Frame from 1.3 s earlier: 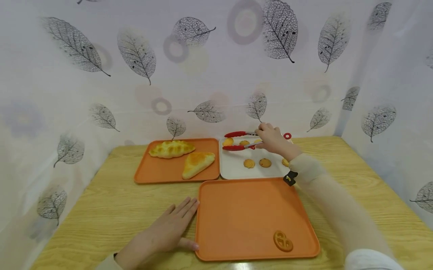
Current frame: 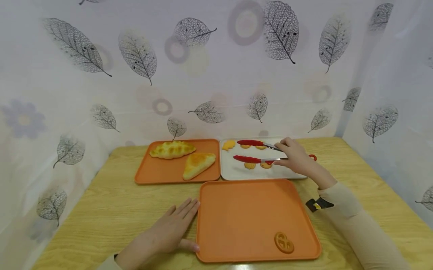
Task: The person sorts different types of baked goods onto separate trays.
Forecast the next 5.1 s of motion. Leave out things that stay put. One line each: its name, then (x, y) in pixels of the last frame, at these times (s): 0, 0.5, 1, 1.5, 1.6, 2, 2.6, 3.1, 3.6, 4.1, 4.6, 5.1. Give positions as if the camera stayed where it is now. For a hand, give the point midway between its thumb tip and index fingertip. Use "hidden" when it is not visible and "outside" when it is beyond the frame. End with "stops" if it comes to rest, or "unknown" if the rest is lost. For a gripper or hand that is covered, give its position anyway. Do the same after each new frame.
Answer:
red-tipped metal tongs: (272, 153) (287, 176) (305, 194) (318, 212) (322, 216) (326, 226) (322, 221) (321, 216) (315, 197) (305, 178) (283, 165) (269, 157)
brown pretzel-shaped cookie: (284, 242) (284, 242) (284, 242) (284, 242) (284, 242) (284, 242) (280, 236) (278, 229) (272, 209) (263, 190) (248, 176) (236, 167)
right hand: (274, 155) (289, 178) (307, 195) (323, 211) (326, 216) (330, 224) (326, 221) (325, 216) (319, 198) (307, 179) (287, 166) (273, 158)

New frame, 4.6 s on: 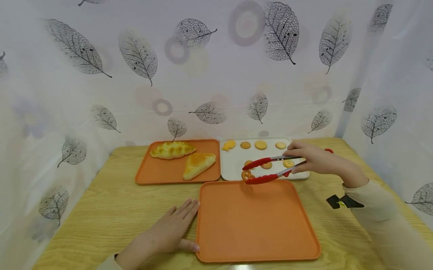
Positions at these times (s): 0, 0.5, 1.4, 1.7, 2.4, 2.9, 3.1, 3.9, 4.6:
red-tipped metal tongs: (283, 166) (269, 158) (263, 158) (264, 158) (300, 169) (322, 176) (331, 179) (345, 183) (347, 186)
brown pretzel-shaped cookie: (248, 176) (236, 168) (233, 168) stops
right hand: (287, 167) (273, 159) (265, 158) (268, 158) (302, 171) (330, 179) (338, 182) (353, 185) (353, 188)

